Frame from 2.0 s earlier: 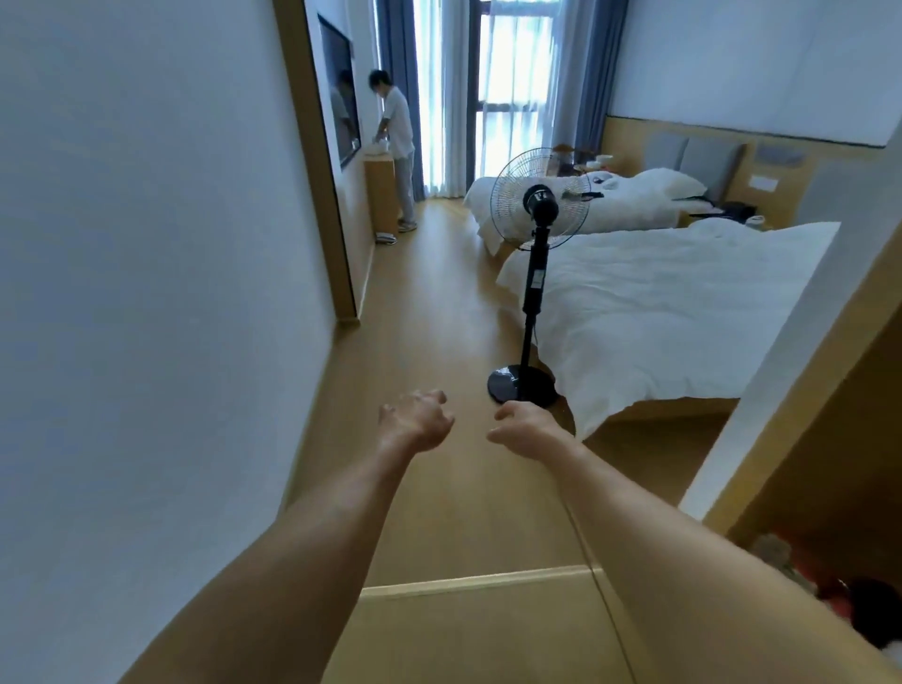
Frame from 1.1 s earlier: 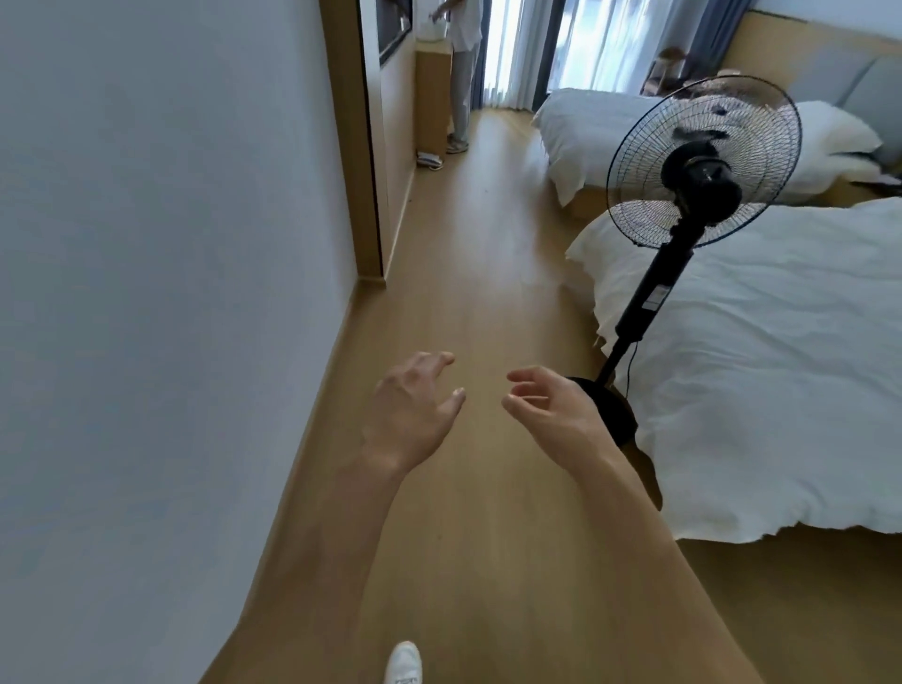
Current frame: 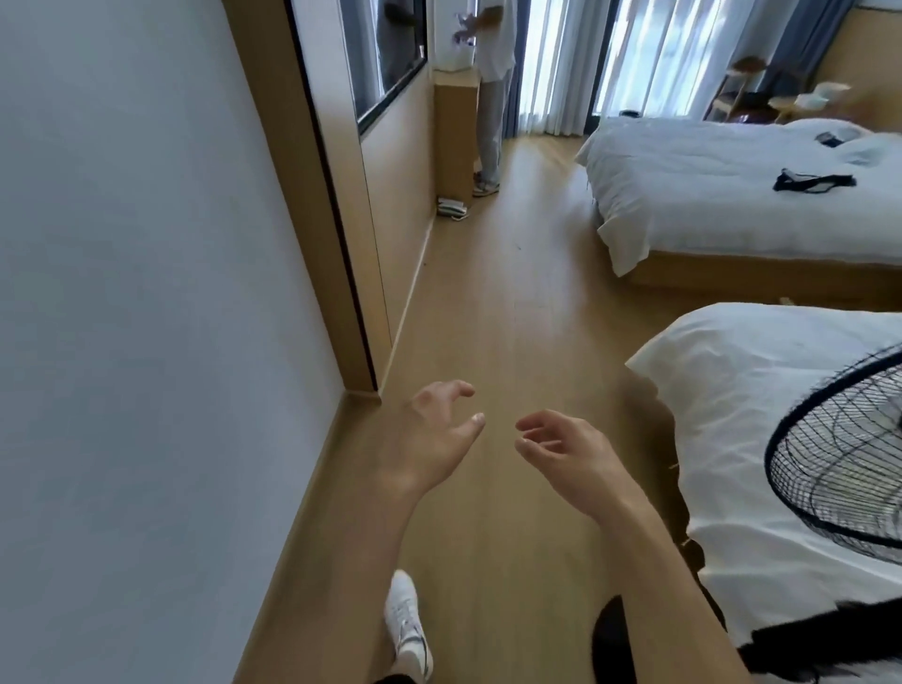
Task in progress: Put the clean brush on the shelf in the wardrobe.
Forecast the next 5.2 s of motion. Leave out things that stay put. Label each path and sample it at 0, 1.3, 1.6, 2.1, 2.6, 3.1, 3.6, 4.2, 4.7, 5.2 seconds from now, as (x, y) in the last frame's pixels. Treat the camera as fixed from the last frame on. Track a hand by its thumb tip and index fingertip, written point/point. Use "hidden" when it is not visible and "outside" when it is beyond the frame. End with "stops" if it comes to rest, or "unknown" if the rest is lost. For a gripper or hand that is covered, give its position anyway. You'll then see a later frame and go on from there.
left hand: (484, 410)/(476, 383) (613, 145)/(610, 143) (659, 143)/(662, 138) (738, 131)/(751, 125) (816, 132)/(830, 126) outside outside outside outside outside
right hand: (515, 437)/(514, 427) (624, 155)/(626, 156) (664, 152)/(671, 148) (738, 141)/(759, 136) (822, 137)/(840, 136) outside outside outside outside outside

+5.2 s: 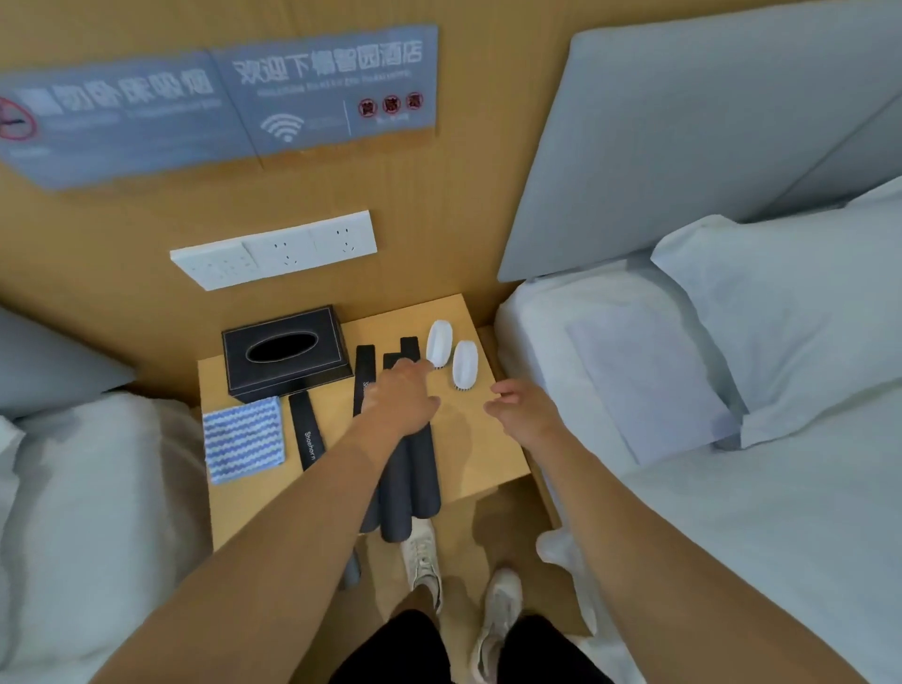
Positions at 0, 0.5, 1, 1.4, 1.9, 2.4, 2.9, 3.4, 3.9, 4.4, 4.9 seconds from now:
white scrub brush: (440, 343) (440, 337) (443, 348) (504, 337) (720, 413) outside hidden hidden hidden hidden hidden
white scrub brush: (465, 364) (465, 364) (470, 361) (566, 358) (765, 476) outside hidden hidden hidden hidden hidden
left hand: (438, 395)/(431, 362) (449, 346)/(429, 331) (455, 344)/(438, 336) (518, 332)/(501, 326) (730, 421)/(726, 421) outside unknown
right hand: (483, 402)/(488, 386) (471, 359)/(479, 352) (465, 355)/(471, 352) (562, 351)/(570, 344) (751, 482)/(783, 472) outside unknown

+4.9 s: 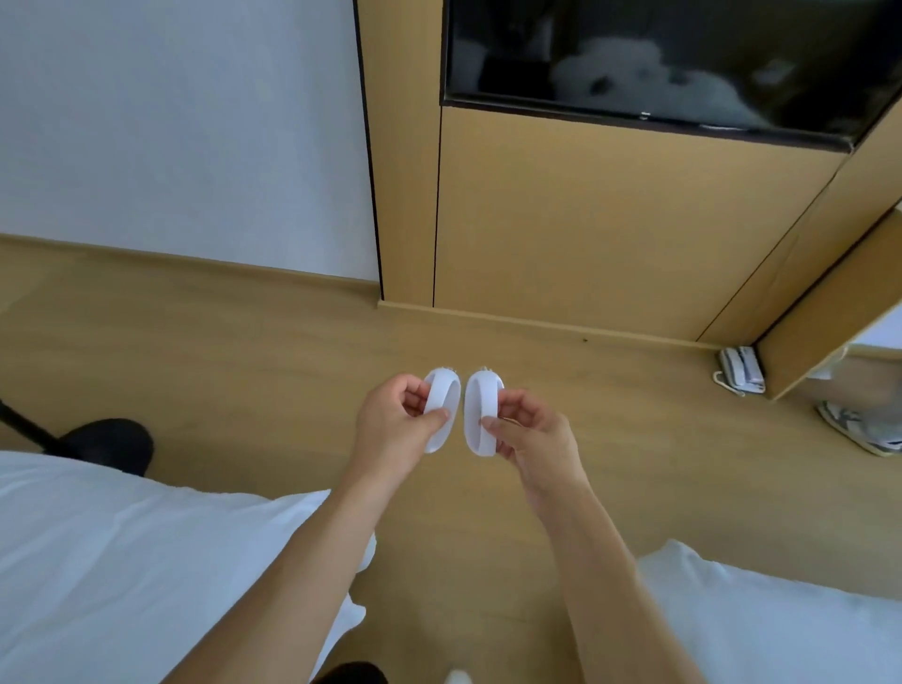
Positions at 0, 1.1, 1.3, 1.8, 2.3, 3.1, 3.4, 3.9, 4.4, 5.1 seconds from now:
white scrub brush: (441, 409) (294, 164) (248, 152) (170, 111) (84, 95) outside outside outside outside outside
white scrub brush: (483, 412) (316, 165) (269, 155) (189, 118) (104, 97) outside outside outside outside outside
left hand: (444, 409)/(436, 401) (300, 170)/(295, 167) (253, 158)/(248, 156) (168, 116)/(165, 116) (85, 102)/(82, 99) outside outside outside outside outside
right hand: (484, 425)/(485, 405) (320, 176)/(318, 167) (274, 164)/(268, 156) (195, 125)/(187, 122) (112, 104)/(103, 98) outside outside outside outside outside

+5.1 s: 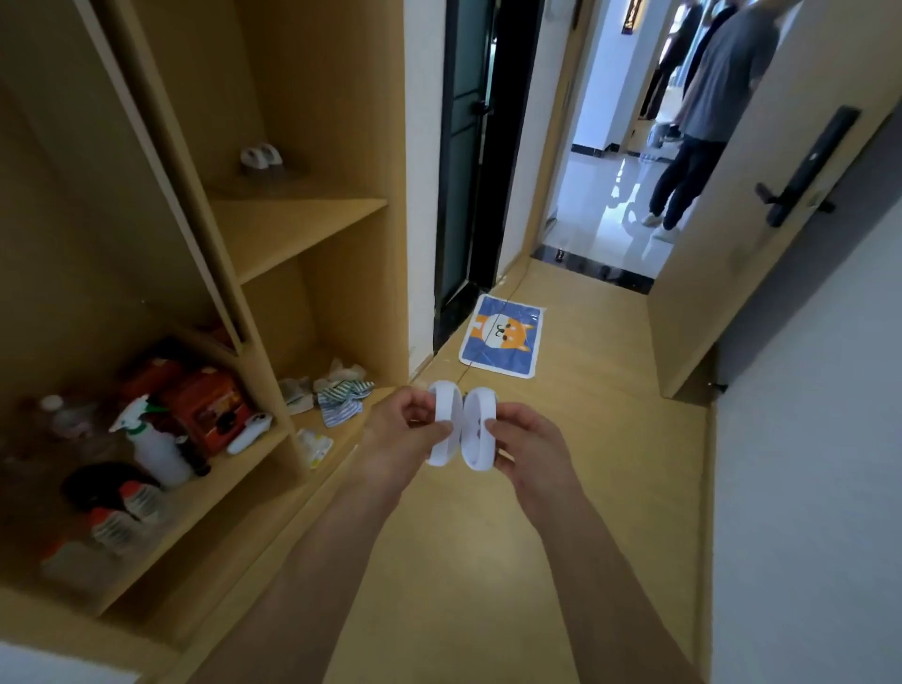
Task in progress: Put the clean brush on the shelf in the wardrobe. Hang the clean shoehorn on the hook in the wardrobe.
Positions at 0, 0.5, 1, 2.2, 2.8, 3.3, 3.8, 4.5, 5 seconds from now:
white scrub brush: (444, 422) (433, 270) (353, 206) (228, 167) (229, 167) (230, 168) (233, 162) (233, 162) hidden
white scrub brush: (479, 429) (457, 272) (373, 199) (242, 156) (242, 157) (243, 159) (246, 158) (246, 158) hidden
left hand: (448, 424)/(440, 408) (435, 263)/(429, 257) (358, 195)/(351, 189) (220, 136)/(215, 146) unknown
right hand: (490, 427)/(484, 414) (459, 266)/(457, 258) (370, 192)/(369, 183) (230, 134)/(233, 140) unknown

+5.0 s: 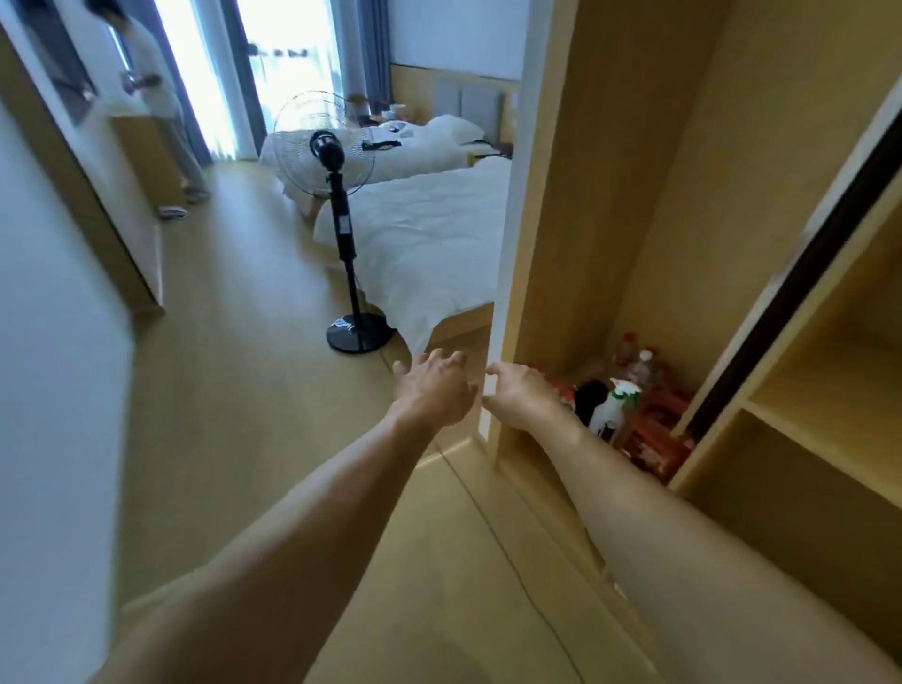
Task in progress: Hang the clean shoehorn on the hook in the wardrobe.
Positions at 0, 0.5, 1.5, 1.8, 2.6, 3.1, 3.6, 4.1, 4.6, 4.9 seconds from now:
left hand: (476, 383)/(463, 357) (288, 363)/(273, 353) (201, 246)/(189, 243) (167, 222)/(159, 220) (162, 179)/(156, 177) (174, 164)/(171, 165) (186, 147)/(187, 147) (211, 131)/(211, 131) (252, 124)/(253, 124) (279, 117)/(282, 116)
right hand: (485, 394)/(484, 370) (290, 367)/(299, 352) (211, 252)/(219, 250) (178, 226)/(188, 225) (169, 183)/(176, 183) (176, 168)/(184, 168) (186, 146)/(195, 147) (212, 133)/(218, 134) (252, 127)/(259, 127) (279, 121)/(287, 122)

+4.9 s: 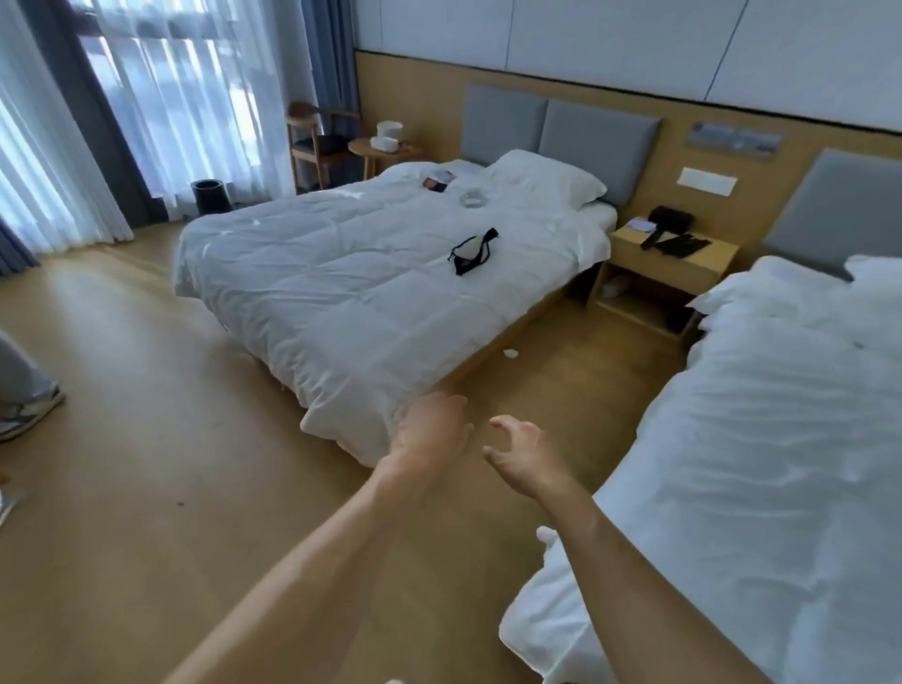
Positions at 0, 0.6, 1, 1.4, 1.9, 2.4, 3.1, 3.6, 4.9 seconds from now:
long black shoehorn: hidden hidden (681, 247) (681, 247) (681, 247) (681, 247) (681, 247) (681, 247) (707, 221)
long black shoehorn: hidden hidden (693, 250) (693, 250) (693, 250) (693, 250) (693, 250) (693, 250) (717, 229)
left hand: (470, 421)/(464, 394) (530, 308)/(532, 294) (573, 246)/(573, 236) (606, 229)/(608, 222) (642, 206)/(645, 203) (680, 194)/(681, 191) (685, 207)/(682, 208) (682, 233)/(677, 236) (700, 221)/(699, 220)
right hand: (483, 448)/(492, 419) (534, 319)/(548, 314) (576, 257)/(586, 254) (606, 232)/(619, 232) (643, 209)/(654, 211) (680, 198)/(689, 198) (700, 208)/(705, 212) (699, 233)/(702, 240) (717, 235)/(718, 230)

